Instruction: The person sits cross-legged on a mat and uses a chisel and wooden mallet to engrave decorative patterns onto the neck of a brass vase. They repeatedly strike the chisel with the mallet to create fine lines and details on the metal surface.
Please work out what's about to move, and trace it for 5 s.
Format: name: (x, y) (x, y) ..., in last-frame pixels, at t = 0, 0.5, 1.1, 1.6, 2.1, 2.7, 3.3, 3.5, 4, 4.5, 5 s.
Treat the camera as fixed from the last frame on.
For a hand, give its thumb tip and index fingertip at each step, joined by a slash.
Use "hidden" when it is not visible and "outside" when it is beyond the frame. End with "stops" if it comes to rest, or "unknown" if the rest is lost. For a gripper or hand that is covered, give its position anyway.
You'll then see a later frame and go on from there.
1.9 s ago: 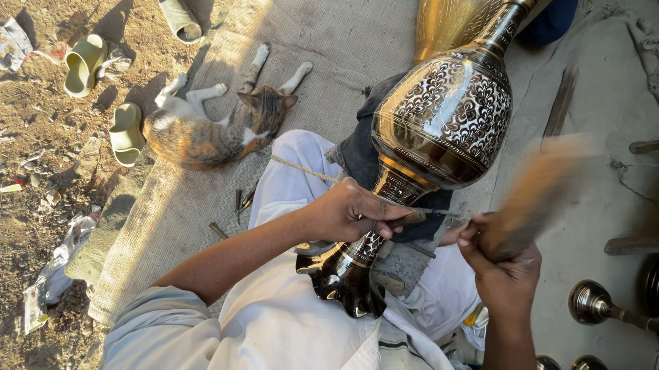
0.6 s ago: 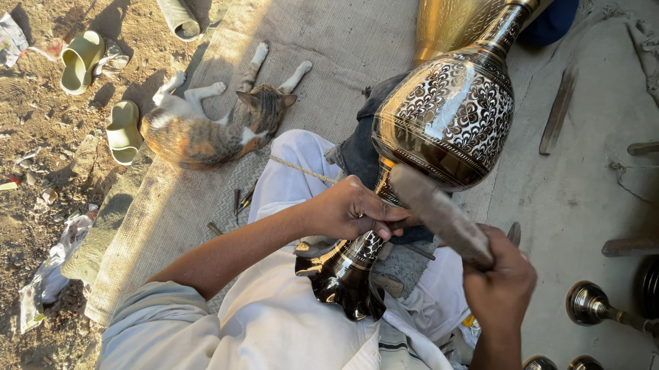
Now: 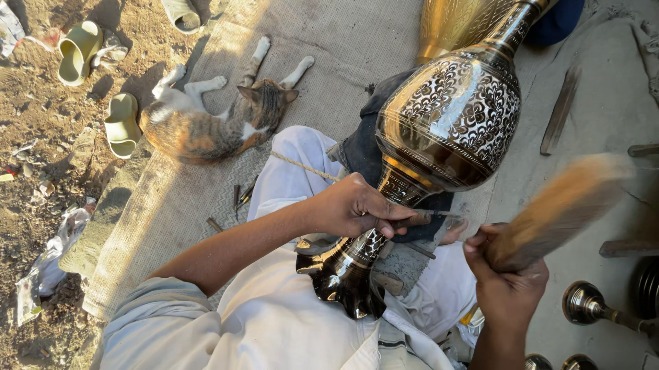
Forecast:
wooden mallet: (551, 214) (448, 224) (513, 217) (554, 220) (466, 231) (475, 218) (518, 218) (489, 224) (463, 238) (466, 242) (480, 234)
left hand: (391, 230)/(422, 214) (384, 225)/(421, 216) (376, 225)/(423, 217) (384, 227)/(421, 216) (387, 233)/(419, 220) (388, 230)/(420, 203) (379, 232)/(418, 220) (379, 233)/(419, 220) (382, 232)/(409, 234) (386, 229)/(417, 221) (385, 229)/(423, 218)
right hand: (470, 244)/(487, 229) (488, 264)/(486, 243) (480, 235)/(497, 221) (480, 245)/(497, 229) (487, 265)/(493, 239) (440, 256)/(459, 248) (494, 245)/(514, 221) (508, 254)/(525, 220) (513, 262)/(516, 234) (512, 269)/(513, 239) (498, 269)/(511, 240)

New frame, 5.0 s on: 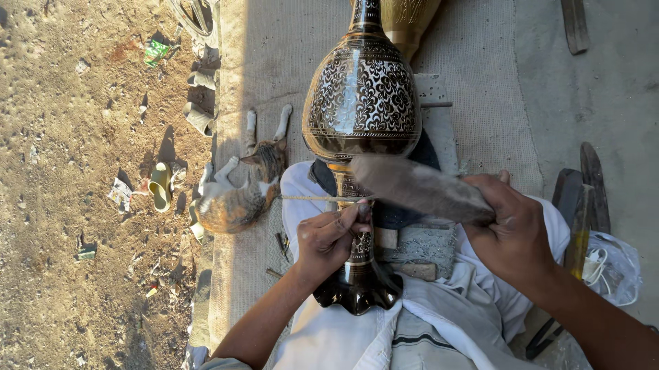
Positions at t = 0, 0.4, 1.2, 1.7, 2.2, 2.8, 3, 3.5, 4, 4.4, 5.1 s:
wooden mallet: (427, 191) (412, 199) (405, 198) (427, 188) (406, 199) (406, 206) (406, 196) (401, 206) (397, 202) (393, 206) (402, 176)
left hand: (350, 224)/(364, 202) (353, 226)/(360, 204) (359, 224)/(357, 202) (348, 228)/(360, 205) (356, 224)/(361, 208) (351, 223)/(359, 220) (353, 226)/(359, 215) (354, 223)/(361, 215) (360, 223)/(366, 213) (358, 225)/(360, 212) (356, 222)/(358, 200)
right hand: (463, 218)/(458, 184) (465, 217)/(451, 187) (463, 209)/(439, 187) (480, 199)/(459, 169) (473, 206)/(448, 176) (470, 212)/(446, 184) (464, 217)/(443, 179) (470, 216)/(445, 185) (467, 220)/(440, 185) (459, 218)/(442, 192) (442, 201)/(434, 173)

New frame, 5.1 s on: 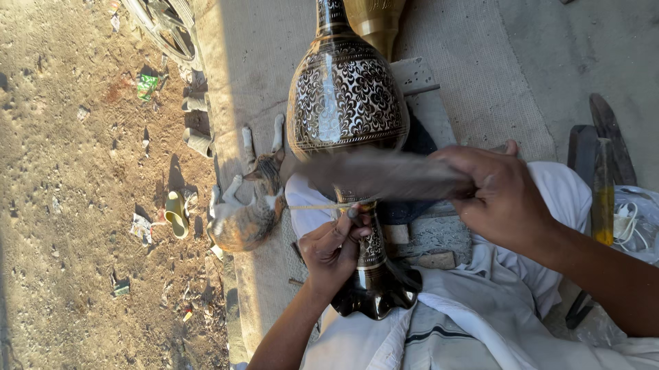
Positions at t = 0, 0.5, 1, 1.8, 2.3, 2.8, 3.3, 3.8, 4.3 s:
wooden mallet: (396, 176) (427, 186) (400, 206) (398, 193) (395, 195) (405, 207) (404, 208) (426, 136) (398, 176)
left hand: (360, 228)/(357, 206) (361, 239)/(366, 215) (367, 238)/(369, 229) (365, 238)/(362, 222) (366, 237)/(363, 221) (367, 236)/(369, 228) (361, 233)/(370, 224) (364, 229)/(361, 206) (366, 232)/(366, 212)
right hand: (442, 195)/(428, 168) (482, 201)/(460, 167) (459, 204)/(435, 177) (468, 214)/(441, 184) (460, 212)/(441, 183) (471, 208)/(446, 186) (466, 213)/(445, 183) (442, 194)/(445, 163) (464, 213)/(444, 182)

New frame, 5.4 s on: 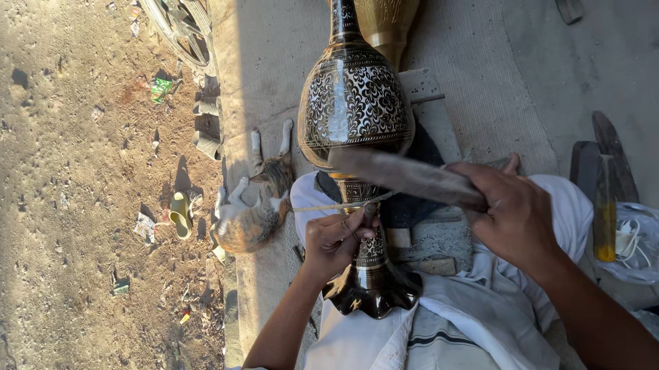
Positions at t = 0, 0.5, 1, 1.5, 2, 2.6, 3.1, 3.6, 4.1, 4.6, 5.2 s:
wooden mallet: (414, 179) (421, 179) (434, 170) (425, 176) (418, 197) (420, 188) (430, 187) (444, 151) (416, 189) (465, 168) (435, 208)
right hand: (467, 208)/(457, 171) (458, 213)/(450, 177) (473, 215)/(452, 181) (462, 208)/(459, 168) (471, 219)/(457, 179) (472, 221)/(463, 184) (470, 219)/(468, 174) (458, 190)/(468, 162) (477, 206)/(461, 178) (448, 208)/(454, 184) (474, 230)/(468, 197)

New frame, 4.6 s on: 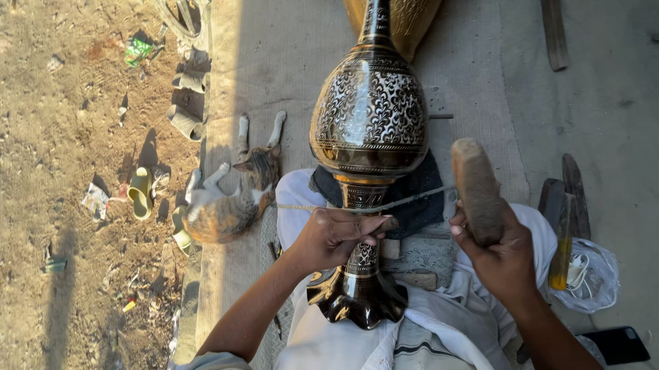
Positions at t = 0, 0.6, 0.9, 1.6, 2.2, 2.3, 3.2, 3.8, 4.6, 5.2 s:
wooden mallet: (477, 190) (438, 224) (479, 232) (489, 228) (450, 235) (451, 236) (452, 228) (431, 237) (442, 255) (447, 254)
small metal chisel: (384, 224) (382, 227) (381, 227) (380, 227) (381, 225) (381, 225) (393, 228) (399, 256) (393, 254) (400, 251)
left hand: (365, 237)/(386, 219) (367, 240)/(387, 220) (356, 236)/(384, 222) (356, 232)/(385, 221) (354, 232)/(383, 219) (355, 233)/(384, 219) (355, 244)/(398, 221) (365, 267)/(406, 251) (367, 267)/(404, 243) (361, 267)/(404, 243)
right hand: (454, 227)/(464, 204) (472, 251)/(473, 219) (462, 253)/(471, 233) (474, 253)/(488, 234) (485, 262)/(488, 235) (489, 259)/(488, 235) (477, 247)/(482, 234) (470, 266)/(467, 243) (470, 274)/(467, 258) (462, 276)/(468, 258)

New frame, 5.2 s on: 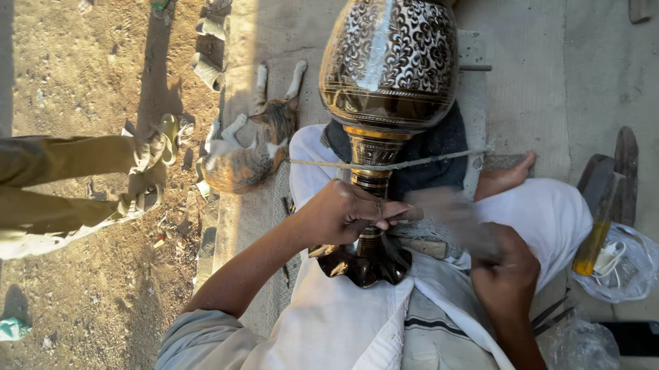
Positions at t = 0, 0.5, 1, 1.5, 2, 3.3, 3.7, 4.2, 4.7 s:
wooden mallet: (458, 224) (475, 228) (469, 213) (458, 244) (468, 270) (521, 235) (542, 231) (469, 223) (521, 233)
small metal chisel: (404, 215) (401, 217) (389, 211) (383, 229) (389, 243) (395, 215) stops
left hand: (362, 227)/(409, 207) (360, 231)/(391, 226) (355, 219)/(393, 205) (362, 230)/(371, 230) (369, 241)/(397, 241) (356, 217)/(401, 210) (363, 225)/(392, 220) (361, 225)/(378, 226) (369, 224)/(377, 223)
right hand: (471, 248)/(481, 230) (471, 246)/(486, 231) (464, 240)/(476, 229) (481, 258)/(481, 235) (468, 255)/(477, 246) (480, 240)/(492, 232) (474, 241)/(487, 239) (482, 248)/(488, 235) (475, 243)/(488, 230)

